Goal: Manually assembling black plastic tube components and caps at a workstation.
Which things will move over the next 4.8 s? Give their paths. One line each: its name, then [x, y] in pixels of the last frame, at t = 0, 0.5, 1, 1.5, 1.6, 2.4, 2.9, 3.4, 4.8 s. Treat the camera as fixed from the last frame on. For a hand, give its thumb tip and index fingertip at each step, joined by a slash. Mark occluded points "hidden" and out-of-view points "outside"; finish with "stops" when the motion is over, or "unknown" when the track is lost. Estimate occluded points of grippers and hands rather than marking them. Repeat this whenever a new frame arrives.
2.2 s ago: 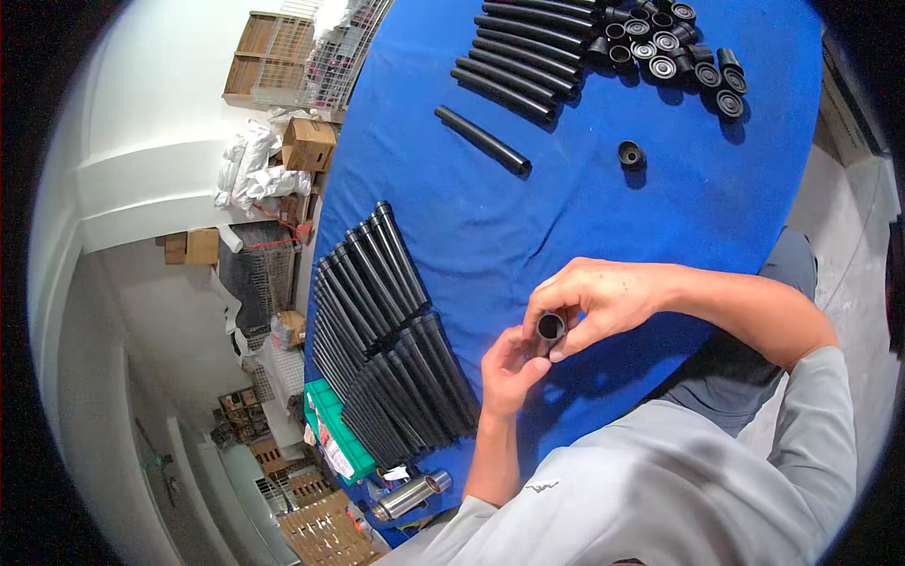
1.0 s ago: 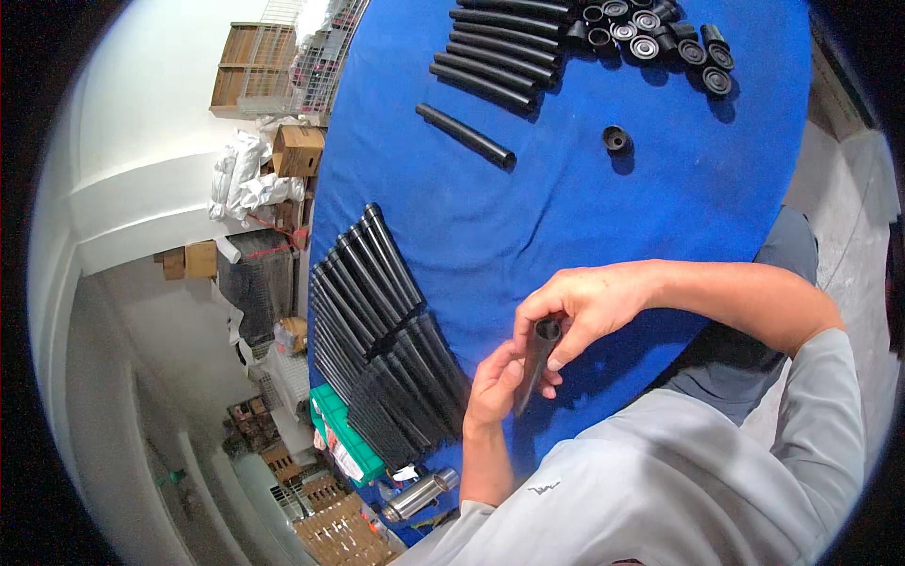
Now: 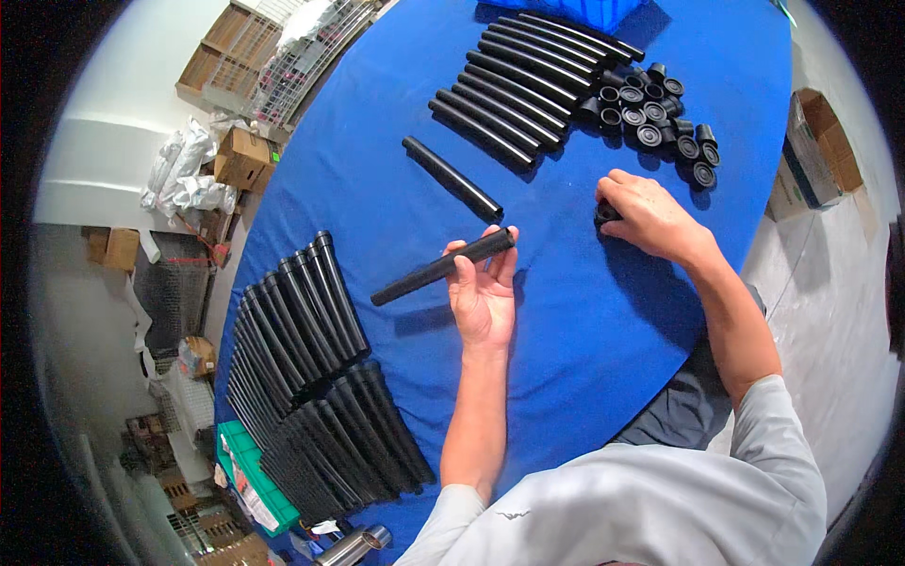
black plastic tube: [443, 267] [456, 273] [461, 270] stops
black plastic cap: [605, 212] [553, 251] [552, 244] [547, 251] [548, 253] [547, 255] [544, 256] [545, 259] [541, 268]
left hand: [457, 260]/[460, 241] [498, 265]/[482, 245] [505, 260]/[490, 245] [507, 257]/[496, 247] [508, 257]/[497, 247] [508, 257]/[501, 249] [503, 259]/[499, 251] [501, 258]/[500, 249] [471, 260]/[471, 252]
right hand: [609, 231]/[607, 199] [563, 270]/[546, 239] [555, 262]/[548, 232] [555, 266]/[542, 235] [556, 268]/[543, 236] [553, 269]/[543, 241] [549, 269]/[540, 240] [542, 274]/[538, 239] [529, 285]/[527, 255]

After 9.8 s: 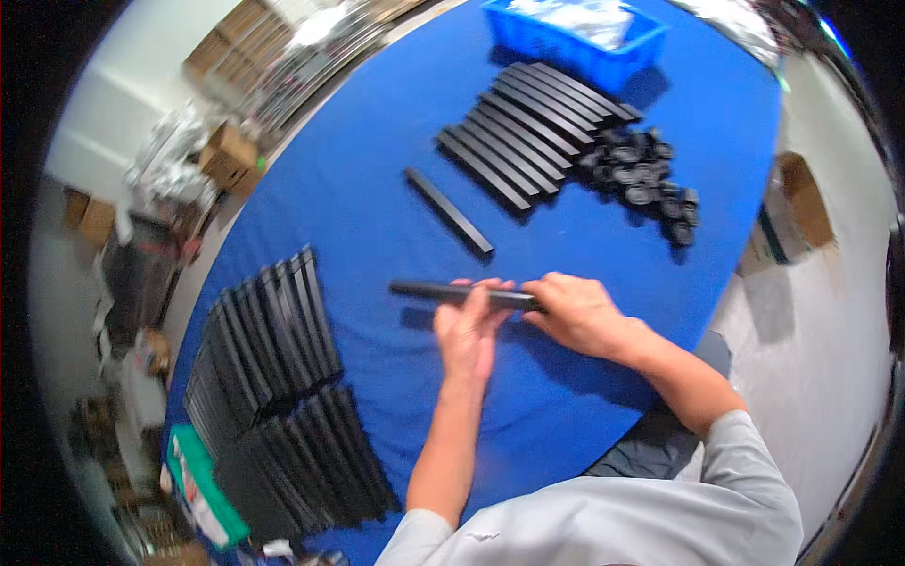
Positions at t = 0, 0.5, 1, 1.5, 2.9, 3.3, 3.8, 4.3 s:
black plastic tube: [465, 294] [450, 308] [451, 306] [441, 309] stops
black plastic cap: [537, 303] [563, 302] [564, 294] [564, 287] [562, 297] stops
left hand: [478, 290]/[471, 280] [494, 285]/[487, 278] [496, 282]/[488, 275] [481, 281]/[476, 278] stops
right hand: [530, 320]/[529, 292] [548, 320]/[548, 306] [550, 318]/[546, 294] [548, 305]/[547, 287] [543, 305]/[542, 283] [549, 317]/[547, 290] [546, 311]/[541, 279] [549, 307]/[542, 275]

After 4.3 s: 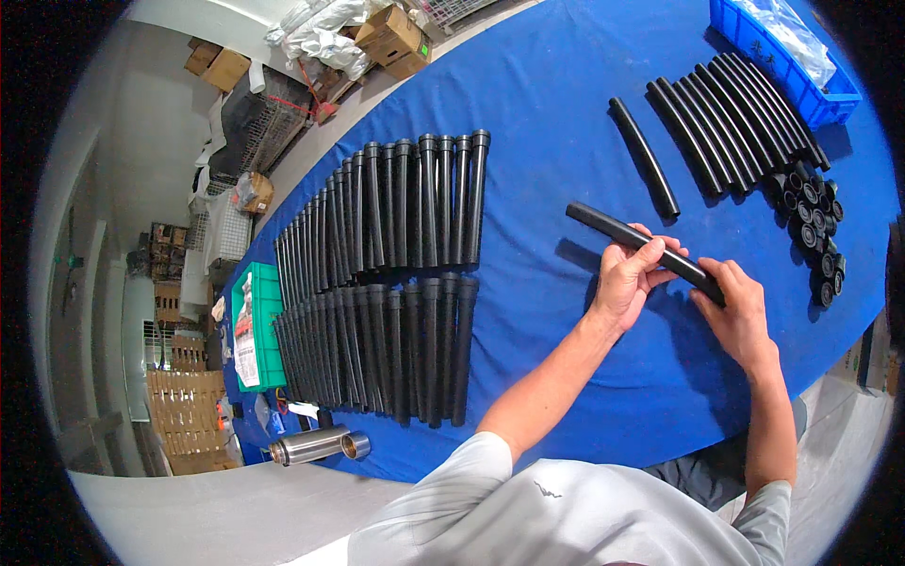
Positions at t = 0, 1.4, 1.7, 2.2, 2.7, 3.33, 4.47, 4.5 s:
black plastic tube: [646, 246] [487, 353] [479, 352] [482, 356] [505, 359] stops
black plastic cap: [714, 290] [487, 286] [480, 284] [478, 284] [486, 287] stops
black plastic tube: [646, 156] [646, 156] [646, 156] [646, 156] [646, 156] [628, 166] [628, 322] [626, 331]
left hand: [656, 238]/[650, 232] [493, 345]/[475, 333] [483, 338]/[465, 329] [483, 339]/[459, 318] [608, 235]/[594, 205] [637, 194]/[603, 148] [613, 343]/[613, 301] [609, 352]/[612, 312]
right hand: [698, 295]/[706, 261] [677, 331]/[673, 279] [678, 328]/[676, 278] [682, 316]/[679, 284] [782, 235]/[789, 220] [785, 235]/[784, 231] [657, 348]/[651, 273] [657, 359]/[646, 287]

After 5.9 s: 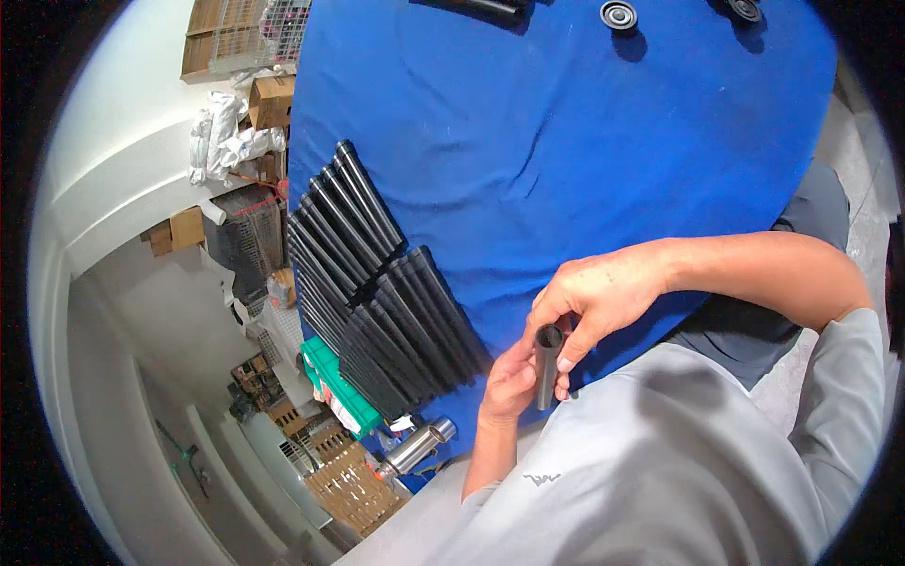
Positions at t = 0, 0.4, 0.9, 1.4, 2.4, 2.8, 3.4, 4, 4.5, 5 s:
black plastic tube: [546, 368] [547, 371] [554, 379] [549, 376] [461, 321] [537, 347] [545, 360] [557, 369] [551, 364] [578, 264]
left hand: [526, 371]/[558, 335] [541, 390]/[570, 347] [536, 385]/[570, 349] [532, 398]/[567, 344] [443, 334]/[471, 300] [536, 369]/[543, 322] [531, 365]/[557, 333] [547, 395]/[570, 341] [525, 363]/[570, 343] [596, 335]/[610, 258]
right hand: [567, 369]/[541, 361] [559, 366]/[552, 365] [571, 384]/[553, 382] [564, 375]/[557, 372] [553, 352]/[538, 330] [550, 346]/[513, 331] [561, 363]/[527, 359] [578, 385]/[540, 387] [556, 363]/[536, 349] [504, 208]/[526, 182]

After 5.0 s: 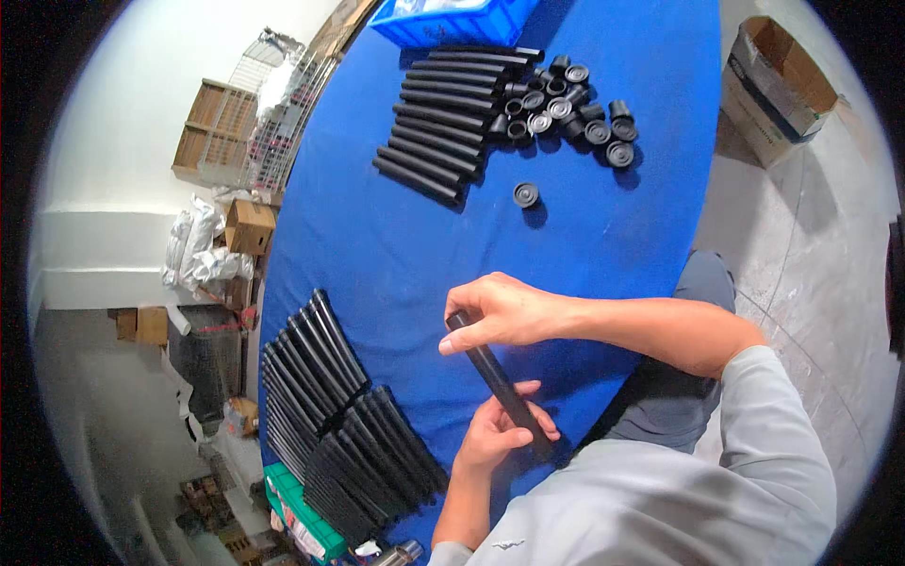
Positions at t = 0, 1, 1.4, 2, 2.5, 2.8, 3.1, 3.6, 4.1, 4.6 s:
black plastic tube: [499, 383] [409, 288] [411, 282] [415, 282] [420, 283] [420, 281] [422, 283] [422, 280] [422, 276] [431, 278]
black plastic cap: [526, 195] [502, 220] [497, 253] [496, 250] [493, 253] [493, 254] [494, 252] [493, 253] [499, 250] [499, 264]
left hand: [527, 437]/[533, 381] [436, 276]/[425, 261] [439, 270]/[431, 260] [444, 266]/[437, 261] [450, 265]/[442, 260] [450, 263]/[444, 261] [452, 263]/[447, 262] [450, 261]/[447, 262] [417, 265]/[418, 266] [421, 269]/[424, 270]
right hand: [444, 350]/[460, 331] [515, 227]/[510, 206] [493, 265]/[485, 243] [491, 263]/[482, 243] [491, 268]/[479, 244] [491, 269]/[477, 245] [491, 267]/[478, 245] [491, 269]/[478, 244] [492, 277]/[476, 236] [491, 283]/[489, 258]

